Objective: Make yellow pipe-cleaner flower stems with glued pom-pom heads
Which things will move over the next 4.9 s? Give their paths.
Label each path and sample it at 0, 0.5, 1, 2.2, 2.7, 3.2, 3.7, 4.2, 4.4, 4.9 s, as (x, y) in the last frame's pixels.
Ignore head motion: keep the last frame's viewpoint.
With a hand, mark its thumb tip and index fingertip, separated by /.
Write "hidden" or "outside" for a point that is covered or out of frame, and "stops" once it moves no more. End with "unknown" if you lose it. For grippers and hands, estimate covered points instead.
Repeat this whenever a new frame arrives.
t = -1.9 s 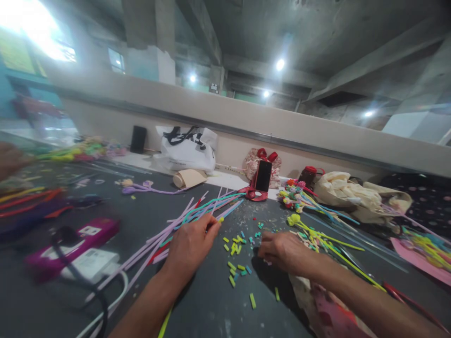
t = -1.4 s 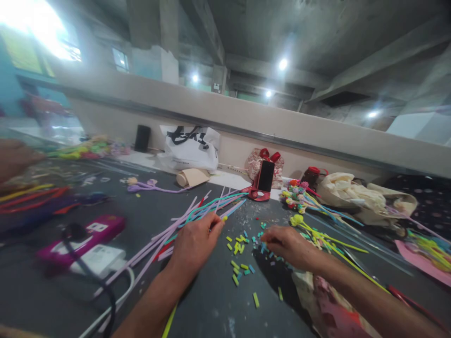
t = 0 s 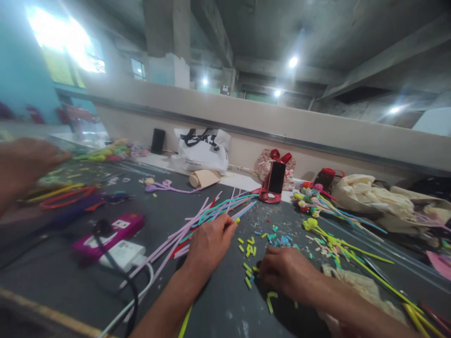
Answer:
yellow pipe-cleaner stem with bud: (187, 315) (186, 321) (188, 316) (188, 315) (189, 313) (187, 317) (188, 316) (187, 319) (194, 298) (202, 279)
left hand: (233, 225)/(232, 232) (234, 225)/(234, 231) (234, 226)/(235, 231) (235, 225)/(234, 231) (234, 225)/(233, 232) (234, 226)/(235, 232) (235, 226)/(235, 232) (236, 227)/(236, 232) (241, 226)/(241, 233) (242, 224)/(240, 229)
right hand: (268, 276)/(264, 280) (261, 279)/(255, 281) (279, 257)/(276, 264) (311, 276)/(302, 278) (268, 258)/(262, 262) (261, 235)/(262, 233) (262, 242)/(251, 239) (287, 270)/(282, 278) (282, 274)/(276, 285) (245, 245)/(243, 245)

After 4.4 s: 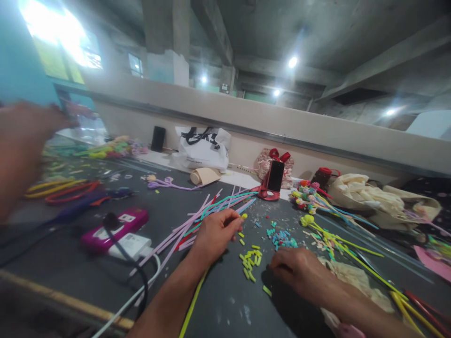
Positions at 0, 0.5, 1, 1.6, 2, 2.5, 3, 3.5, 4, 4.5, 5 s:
yellow pipe-cleaner stem with bud: (200, 284) (207, 267) (252, 269) (347, 264) (323, 282) (319, 280) (333, 274) (340, 273) (342, 276) (325, 304) (330, 314)
short yellow pipe-cleaner piece: hidden hidden hidden (349, 273) (354, 280) (361, 291) (369, 303) (370, 299) (373, 301) hidden hidden
left hand: (243, 220)/(242, 227) (244, 218)/(242, 223) (278, 234)/(272, 239) (352, 264)/(340, 272) (356, 274)/(341, 279) (358, 279)/(342, 281) (372, 303)/(360, 302) (386, 303)/(360, 299) (384, 302)/(361, 301) (345, 258)/(337, 275) (339, 244)/(334, 261)
right hand: (280, 265)/(275, 275) (246, 239)/(244, 239) (302, 268)/(297, 269) (353, 273)/(350, 268) (352, 283)/(347, 277) (351, 288)/(352, 287) (380, 308)/(369, 310) (368, 297)/(357, 302) (379, 306)/(362, 305) (359, 278)/(349, 275) (318, 300)/(311, 309)

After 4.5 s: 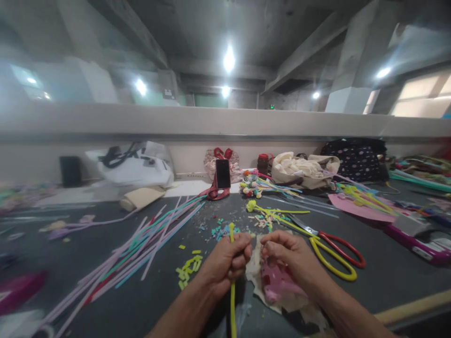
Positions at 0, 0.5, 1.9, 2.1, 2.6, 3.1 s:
yellow pipe-cleaner stem with bud: (233, 286) (237, 294) (231, 285) (226, 290) (222, 295) (219, 307)
left hand: (252, 236)/(247, 254) (242, 227)/(240, 244) (258, 243)/(253, 267) (260, 244)/(254, 263) (254, 246)/(251, 253) (258, 256)/(254, 262)
right hand: (266, 248)/(263, 247) (235, 285)/(231, 295) (261, 249)/(262, 256) (261, 251)/(264, 261) (291, 291)/(291, 283) (297, 285)/(290, 280)

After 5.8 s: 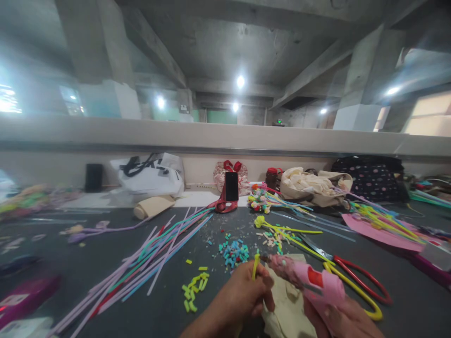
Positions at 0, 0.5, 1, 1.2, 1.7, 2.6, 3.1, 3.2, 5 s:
yellow pipe-cleaner stem with bud: (255, 268) (255, 267) (241, 290) (243, 297) (264, 283) (285, 314) (284, 316) (283, 317) (272, 290)
pink hot glue gun: hidden hidden hidden (290, 297) (305, 307) stops
short yellow pipe-cleaner piece: hidden hidden hidden hidden (290, 293) (292, 299) (289, 305) (288, 305) (268, 247)
left hand: (274, 281)/(269, 281) (273, 277)/(269, 279) (267, 264)/(263, 284) (267, 260)/(264, 291) (288, 285)/(286, 328) outside outside outside (279, 277)/(277, 286)

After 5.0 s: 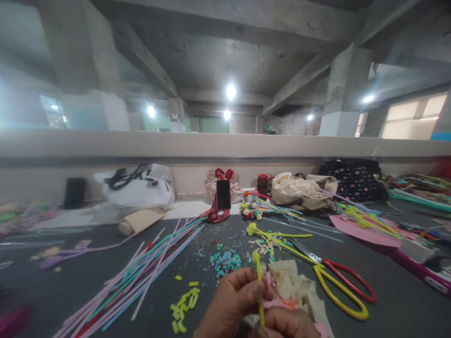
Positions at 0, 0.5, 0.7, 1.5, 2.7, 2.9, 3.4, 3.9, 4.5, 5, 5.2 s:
yellow pipe-cleaner stem with bud: (261, 300) (259, 305) (275, 297) (284, 313) (148, 337) (140, 334) outside outside (139, 336) (190, 308) (221, 295)
short yellow pipe-cleaner piece: (256, 255) (268, 268) (279, 284) (289, 301) hidden hidden hidden hidden hidden hidden hidden
short yellow pipe-cleaner piece: hidden hidden hidden hidden hidden hidden hidden hidden hidden (219, 276) (241, 268)
left hand: (266, 286)/(266, 296) (271, 288)/(264, 302) (280, 305)/(273, 319) (287, 325)/(282, 337) (190, 250)/(186, 256) (181, 248)/(177, 253) (178, 246)/(174, 254) (178, 247)/(175, 256) (179, 247)/(176, 257) (207, 262)/(205, 273) (231, 262)/(229, 272)

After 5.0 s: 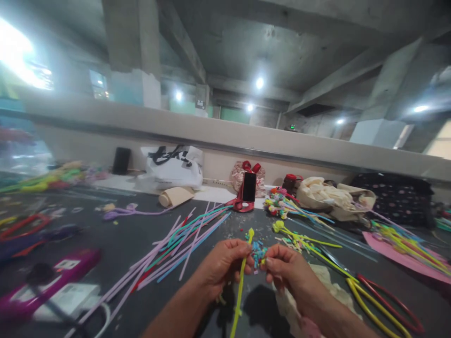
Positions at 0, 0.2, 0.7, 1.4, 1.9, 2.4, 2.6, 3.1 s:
yellow pipe-cleaner stem with bud: (241, 284) (270, 280) (302, 286) (301, 298) (302, 306) (299, 301) (295, 298) (294, 306)
pink hot glue gun: (307, 325) (307, 325) (307, 325) (307, 325) (307, 325) (307, 325) (311, 309) (322, 304)
short yellow pipe-cleaner piece: (263, 262) (287, 260) (303, 263) (308, 275) (306, 271) (305, 272) hidden hidden
left hand: (256, 247)/(251, 256) (279, 252)/(275, 261) (308, 264)/(305, 279) (309, 273)/(305, 288) (311, 272)/(302, 280) (308, 270)/(302, 285) (304, 272)/(299, 284) (302, 276)/(294, 280)
right hand: (264, 260)/(267, 266) (291, 259)/(292, 266) (306, 262)/(305, 267) (312, 275)/(309, 282) (311, 273)/(310, 277) (335, 288)/(335, 297) outside/(334, 320) (342, 326)/(335, 314)

